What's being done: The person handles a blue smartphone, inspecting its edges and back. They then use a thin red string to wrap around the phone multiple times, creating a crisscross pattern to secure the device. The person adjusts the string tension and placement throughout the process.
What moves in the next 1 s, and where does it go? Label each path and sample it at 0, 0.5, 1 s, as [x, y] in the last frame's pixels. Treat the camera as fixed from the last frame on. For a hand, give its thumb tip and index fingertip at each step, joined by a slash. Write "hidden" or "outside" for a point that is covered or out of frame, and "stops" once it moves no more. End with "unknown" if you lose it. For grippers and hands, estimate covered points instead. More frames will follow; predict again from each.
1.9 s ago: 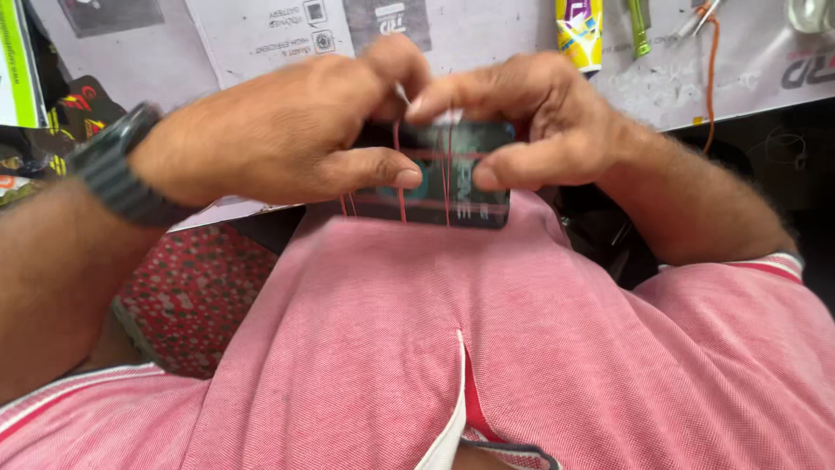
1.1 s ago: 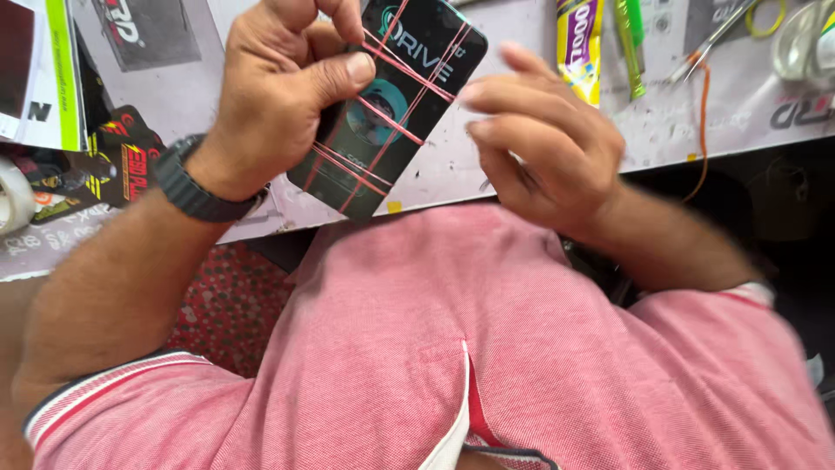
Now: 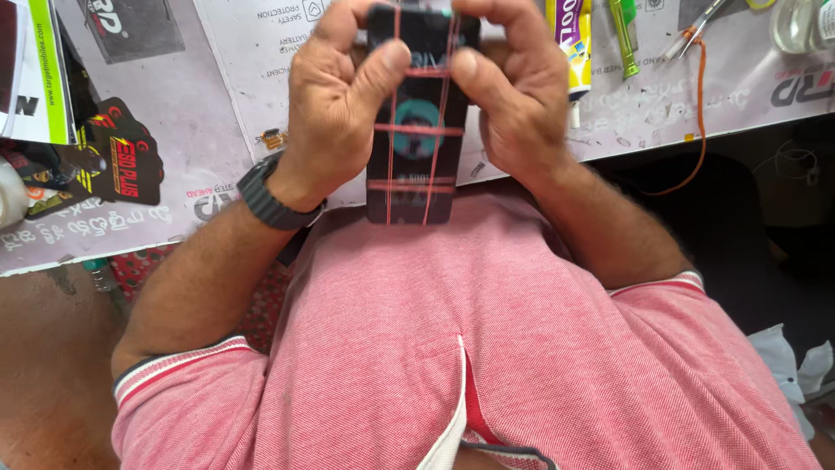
blue smartphone: [417, 115] [378, 50] [344, 33]
thin red string: [417, 129] [378, 53] [349, 29]
right hand: [459, 65]/[465, 14] [387, 94]/[401, 19] [373, 92]/outside

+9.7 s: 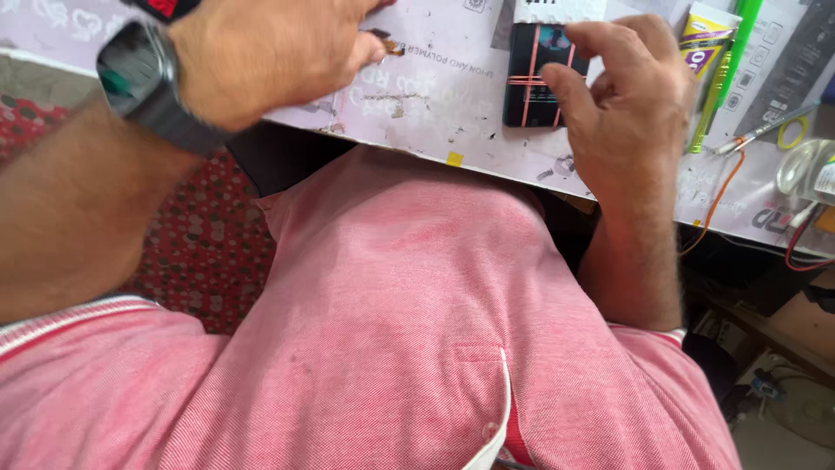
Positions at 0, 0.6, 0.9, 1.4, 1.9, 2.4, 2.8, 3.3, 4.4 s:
small orange flex cable: [389, 46] [399, 39] [404, 35] [376, 26] [377, 31] [427, 42] [550, 42] [591, 36] [573, 21]
left hand: [386, 57]/[371, 24] [390, 45]/[376, 22] [375, 40]/[364, 17] [356, 36]/[341, 28] [354, 43]/[330, 29] [384, 53]/[363, 35] [467, 46]/[456, 33] [494, 32]/[510, 31] [491, 77]/[524, 57]
right hand: [551, 76]/[583, 37] [568, 65]/[621, 35] [559, 76]/[600, 44] [499, 76]/[532, 33] [492, 77]/[515, 37] [467, 69]/[484, 30] [488, 56]/[499, 39] [550, 46]/[563, 34] [536, 40]/[557, 42]

